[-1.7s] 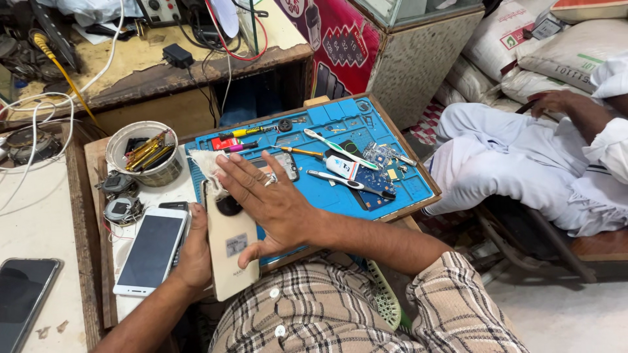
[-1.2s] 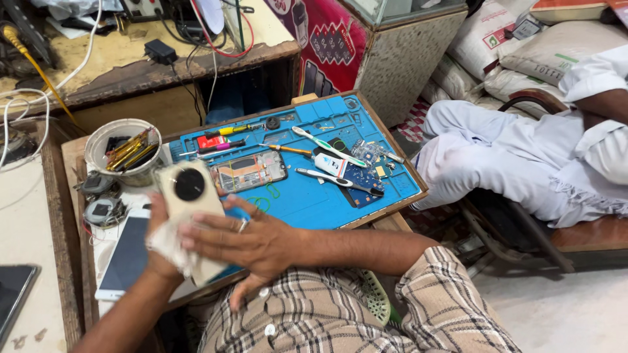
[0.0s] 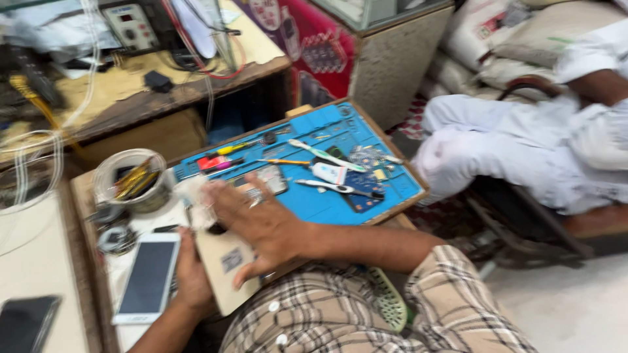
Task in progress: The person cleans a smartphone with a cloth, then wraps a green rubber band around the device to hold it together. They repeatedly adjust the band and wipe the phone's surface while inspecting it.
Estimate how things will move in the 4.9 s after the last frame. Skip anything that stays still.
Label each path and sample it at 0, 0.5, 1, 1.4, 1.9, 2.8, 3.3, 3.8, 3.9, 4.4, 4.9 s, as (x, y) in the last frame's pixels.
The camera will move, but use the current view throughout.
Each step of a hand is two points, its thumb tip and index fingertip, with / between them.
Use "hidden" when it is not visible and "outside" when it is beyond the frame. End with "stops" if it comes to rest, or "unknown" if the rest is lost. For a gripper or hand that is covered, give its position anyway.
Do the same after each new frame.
cream-backed smartphone: (228, 257) (186, 234) (206, 242) (219, 255) (224, 268) (277, 266) (261, 257) stops
white cleaning cloth: (198, 201) (192, 281) (210, 207) (183, 224) (214, 202) (301, 167) (290, 186) (285, 189) (284, 193) (281, 203) (265, 203)
left hand: (181, 227)/(219, 208) (130, 222)/(194, 196) (156, 222)/(203, 201) (166, 227)/(202, 204) (202, 233)/(241, 229) (303, 288)/(285, 234) (257, 249)/(254, 222) (241, 237)/(253, 228) (243, 235)/(249, 231) (232, 234)/(239, 229) (253, 229)/(249, 219)
right hand: (237, 287)/(214, 201) (239, 321)/(201, 274) (247, 282)/(225, 207) (236, 294)/(203, 219) (241, 219)/(232, 205) (301, 174)/(304, 163) (295, 193)/(296, 180) (291, 196)/(290, 187) (290, 201)/(289, 193) (286, 208)/(286, 200) (264, 208)/(263, 199)

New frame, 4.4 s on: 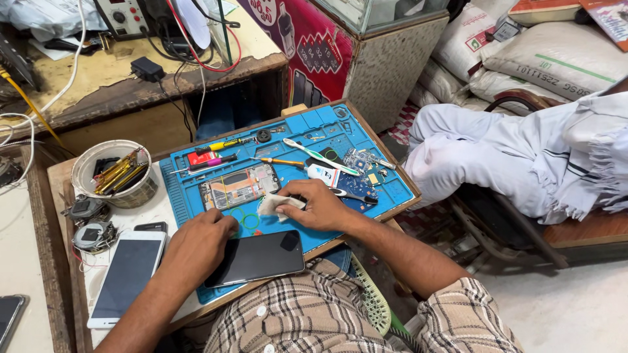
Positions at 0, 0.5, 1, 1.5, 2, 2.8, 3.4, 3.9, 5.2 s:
white cleaning cloth: (276, 205) (259, 204) (253, 211) (251, 215) (250, 212) (248, 214) (249, 215) (256, 230) (247, 214)
green rubber band: hidden hidden (250, 213) (247, 211) (247, 214) (244, 216) (246, 220) (241, 218) (224, 212)
left hand: (224, 235)/(231, 230) (246, 231)/(243, 221) (237, 227)/(239, 218) (235, 227)/(236, 224) (241, 225)/(248, 228) (240, 226)/(241, 222) (245, 234)/(235, 233) (236, 226)/(230, 226) (222, 219)/(228, 217)
right hand: (281, 211)/(280, 202) (257, 210)/(257, 200) (248, 221)/(247, 216) (253, 217)/(247, 210) (246, 234)/(237, 224) (243, 233)/(239, 228) (254, 223)/(241, 205) (246, 220)/(252, 224) (240, 214)/(233, 212)

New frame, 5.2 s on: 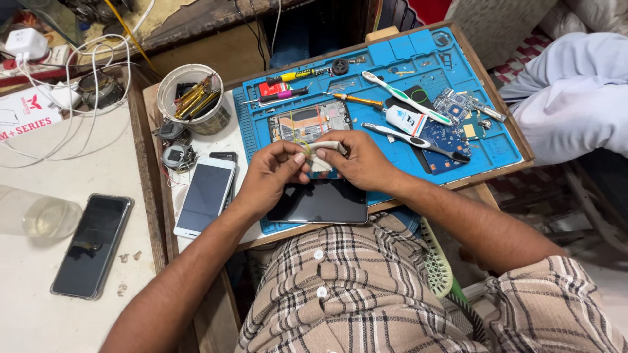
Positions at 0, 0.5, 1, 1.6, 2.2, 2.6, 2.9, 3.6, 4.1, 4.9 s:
white cleaning cloth: (325, 155) (328, 156) (321, 157) (325, 159) (315, 168) (325, 186) (316, 174) (318, 173) (339, 131) (306, 169)
green rubber band: (303, 149) (310, 158) (307, 161) (309, 162) (276, 135) (296, 149) (312, 159) (313, 163) (298, 161) (299, 136)
left hand: (300, 156)/(305, 155) (307, 170)/(311, 172) (307, 168)/(310, 160) (304, 165)/(308, 155) (273, 140)/(274, 130) (292, 153)/(294, 146) (306, 165)/(308, 161) (303, 164)/(306, 173) (294, 158)/(303, 162) (308, 183)/(297, 125)
right hand: (318, 153)/(311, 150) (318, 174)/(316, 161) (313, 163)/(312, 164) (317, 162)/(315, 157) (317, 167)/(313, 164) (326, 178)/(315, 162) (314, 171)/(311, 159) (330, 172)/(318, 164) (343, 129)/(341, 127) (318, 178)/(303, 160)

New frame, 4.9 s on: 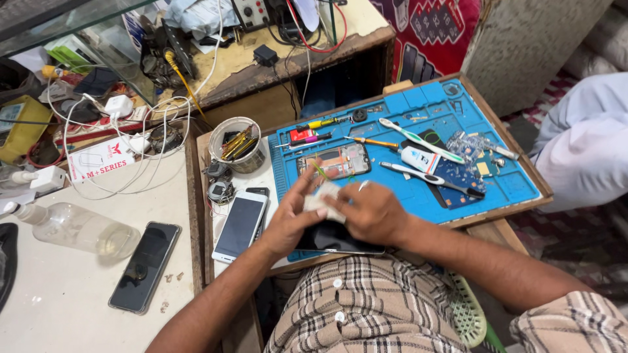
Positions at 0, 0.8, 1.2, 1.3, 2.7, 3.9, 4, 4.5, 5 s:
white cleaning cloth: (325, 201) (338, 188) (342, 199) (341, 199) (338, 200) (340, 199) (342, 200) (350, 196) (367, 192)
green rubber band: (319, 172) (325, 195) (330, 201) (330, 202) (329, 196) (331, 196) (331, 196) (324, 191) (322, 190)
left hand: (327, 214)/(318, 163) (324, 201)/(329, 200) (324, 203)/(330, 207) (324, 203)/(330, 208) (322, 198)/(330, 200) (324, 198)/(332, 200) (324, 199)/(332, 203) (318, 194)/(326, 194) (315, 189)/(322, 191)
right hand: (336, 210)/(323, 193) (336, 203)/(334, 186) (337, 206)/(334, 192) (337, 206)/(331, 193) (337, 203)/(334, 196) (338, 200)/(336, 194) (337, 201)/(337, 195) (347, 194)/(348, 188) (371, 180)/(382, 157)

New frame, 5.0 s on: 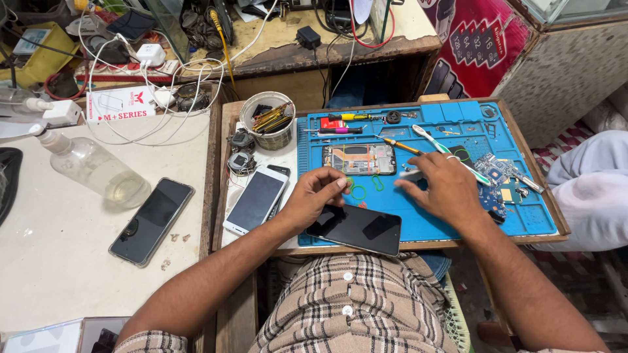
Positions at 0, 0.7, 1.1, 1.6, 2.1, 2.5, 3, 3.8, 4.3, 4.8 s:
cream-backed smartphone: (353, 228) (353, 228) (353, 228) (353, 228) (361, 227) (357, 210) (346, 181) (342, 168) (332, 175) (353, 196)
white cleaning cloth: (408, 193) (448, 192) stops
green rubber band: (348, 184) (365, 194) (366, 191) (387, 186) (389, 182) (397, 169) (389, 175) hidden hidden (403, 154)
left hand: (343, 182)/(347, 185) (360, 204)/(364, 197) (361, 201)/(365, 197) (358, 202)/(366, 176) (357, 257)/(369, 203) (353, 233)/(355, 184) (357, 192)/(342, 160) (301, 153)/(337, 151) (297, 155)/(355, 162) (329, 173)/(371, 184)
right hand: (397, 185)/(412, 164) (371, 200)/(368, 181) (370, 196)/(365, 184) (385, 184)/(382, 175) (398, 183)/(398, 173) (404, 170)/(401, 165) (394, 169)/(396, 185) (368, 200)/(355, 193) (375, 201)/(363, 199) (404, 169)/(397, 150)

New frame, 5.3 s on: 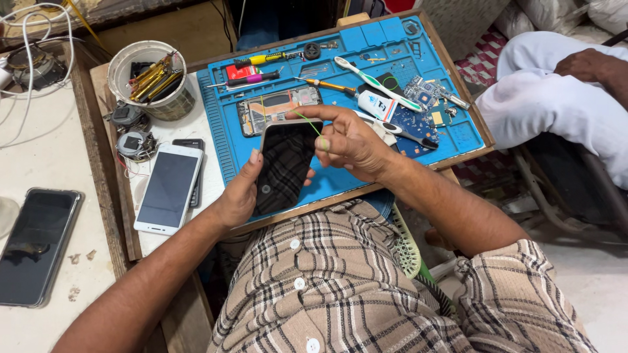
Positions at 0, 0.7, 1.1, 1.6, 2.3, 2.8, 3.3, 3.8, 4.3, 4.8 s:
cream-backed smartphone: (286, 166) (257, 153) (243, 146) (238, 151) (286, 201) (284, 205) (281, 204) stops
green rubber band: (309, 124) (286, 143) (263, 135) (252, 146) (301, 200) (300, 204) (296, 202) stops
left hand: (254, 149)/(301, 151) (203, 145)/(278, 135) (186, 139)/(267, 126) (187, 126)/(260, 130) (270, 159)/(309, 175) (259, 165)/(319, 188) (258, 164)/(313, 187) (260, 164)/(312, 184) (261, 163)/(311, 185) (259, 164)/(309, 180)
right hand: (322, 142)/(292, 116) (294, 201)/(270, 175) (286, 195)/(272, 168) (294, 156)/(283, 151) (320, 143)/(314, 141) (318, 147)/(306, 143) (313, 149)/(302, 145) (312, 147)/(302, 143) stops

